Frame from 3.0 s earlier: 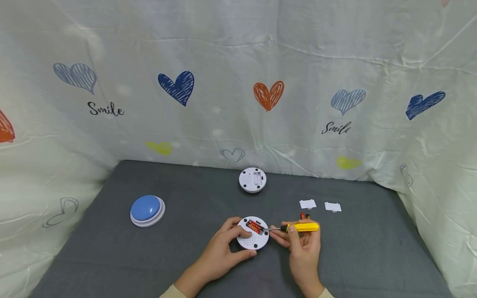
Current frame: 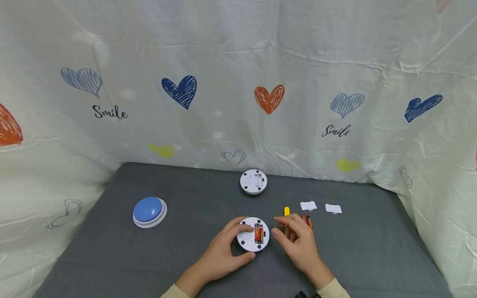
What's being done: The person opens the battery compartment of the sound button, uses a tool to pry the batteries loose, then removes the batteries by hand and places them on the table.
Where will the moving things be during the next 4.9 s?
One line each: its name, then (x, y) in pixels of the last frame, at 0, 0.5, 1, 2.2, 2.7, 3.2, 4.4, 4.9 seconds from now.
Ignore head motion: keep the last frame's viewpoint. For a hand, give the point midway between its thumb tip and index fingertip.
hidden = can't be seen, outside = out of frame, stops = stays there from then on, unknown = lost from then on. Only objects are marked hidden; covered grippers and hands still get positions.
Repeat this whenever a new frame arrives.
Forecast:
red battery: (261, 235) (262, 236) (261, 238) (262, 242) (288, 223) (323, 216) (328, 224) (328, 224)
right hand: (258, 222) (245, 234) (245, 237) (246, 240) (272, 222) (305, 215) (310, 222) (305, 215)

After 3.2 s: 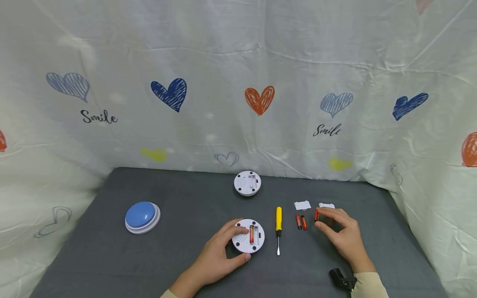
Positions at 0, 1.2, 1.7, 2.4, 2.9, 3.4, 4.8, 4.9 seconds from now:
red battery: (317, 215) (322, 223) stops
red battery: (251, 235) (251, 235) (251, 235) (250, 236) (251, 238) (252, 235) (300, 221) (307, 221)
right hand: (299, 214) (304, 221) (299, 215) (237, 231) (233, 235) (235, 232) (284, 220) (290, 220)

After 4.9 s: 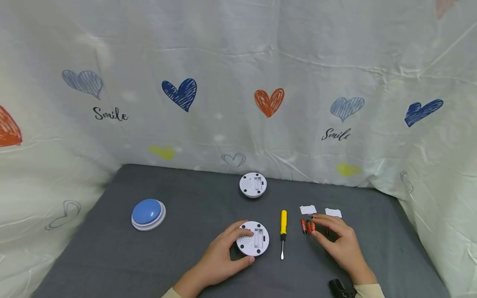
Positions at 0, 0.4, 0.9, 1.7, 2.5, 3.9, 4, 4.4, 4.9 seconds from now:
white round sound button: (253, 238) (253, 238) (253, 238) (252, 238) (252, 240) (236, 224) (231, 218) (216, 196) (214, 186)
red battery: (313, 226) (332, 228) stops
left hand: (240, 243) (240, 243) (240, 243) (241, 243) (240, 244) (223, 226) (218, 220) (203, 199) (201, 190)
right hand: (296, 223) (314, 225) (317, 227) (316, 226) (254, 238) (225, 226) (220, 220) (206, 198) (204, 188)

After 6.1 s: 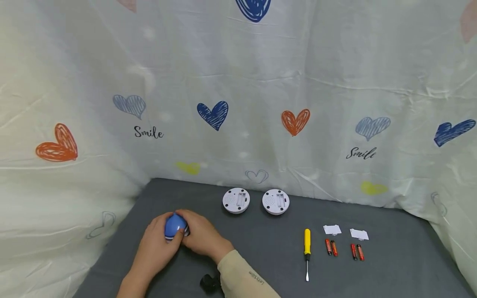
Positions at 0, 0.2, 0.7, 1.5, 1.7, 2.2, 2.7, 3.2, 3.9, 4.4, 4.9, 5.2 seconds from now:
blue-topped sound button with white base: (176, 227) (179, 228) (206, 234) (260, 244) (259, 245) (260, 244) (262, 239) (262, 239) (263, 242) (264, 246) (266, 247) (262, 245)
left hand: (166, 218) (171, 220) (197, 226) (248, 241) (248, 241) (246, 243) (246, 236) (246, 233) (244, 230) (244, 233) (246, 251) (248, 241)
right hand: (165, 220) (169, 221) (194, 228) (245, 238) (246, 238) (247, 237) (249, 233) (249, 235) (251, 229) (253, 228) (253, 235) (249, 238)

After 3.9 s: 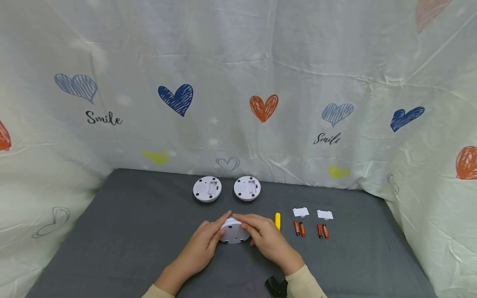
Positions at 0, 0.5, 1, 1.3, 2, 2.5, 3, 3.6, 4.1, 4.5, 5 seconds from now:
white battery cover: hidden (238, 238) (236, 241) (232, 239) (231, 239) (231, 240) (231, 240) (231, 240) (233, 234) (237, 229) (270, 205)
left hand: (215, 219) (215, 222) (217, 240) (219, 230) stops
right hand: (222, 218) (225, 217) (225, 224) (221, 227) (218, 236) (217, 237) (213, 241) (218, 239) (221, 234) (226, 229) (258, 205)

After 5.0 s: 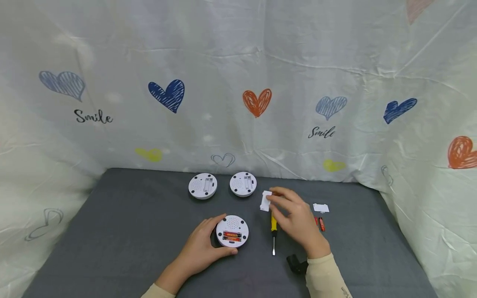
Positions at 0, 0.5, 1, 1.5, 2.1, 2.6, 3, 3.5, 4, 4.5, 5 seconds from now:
yellow-handled screwdriver: (274, 228) (274, 228) (274, 228) (274, 228) (274, 228) (274, 228) (273, 227) (272, 226) (268, 211) (255, 210) (252, 214)
white battery cover: (266, 200) (328, 193) (339, 207) stops
right hand: (254, 201) (314, 192) (327, 205) (326, 209) (305, 190) (266, 200) (256, 211) (254, 215) (254, 202) (242, 207) (238, 212)

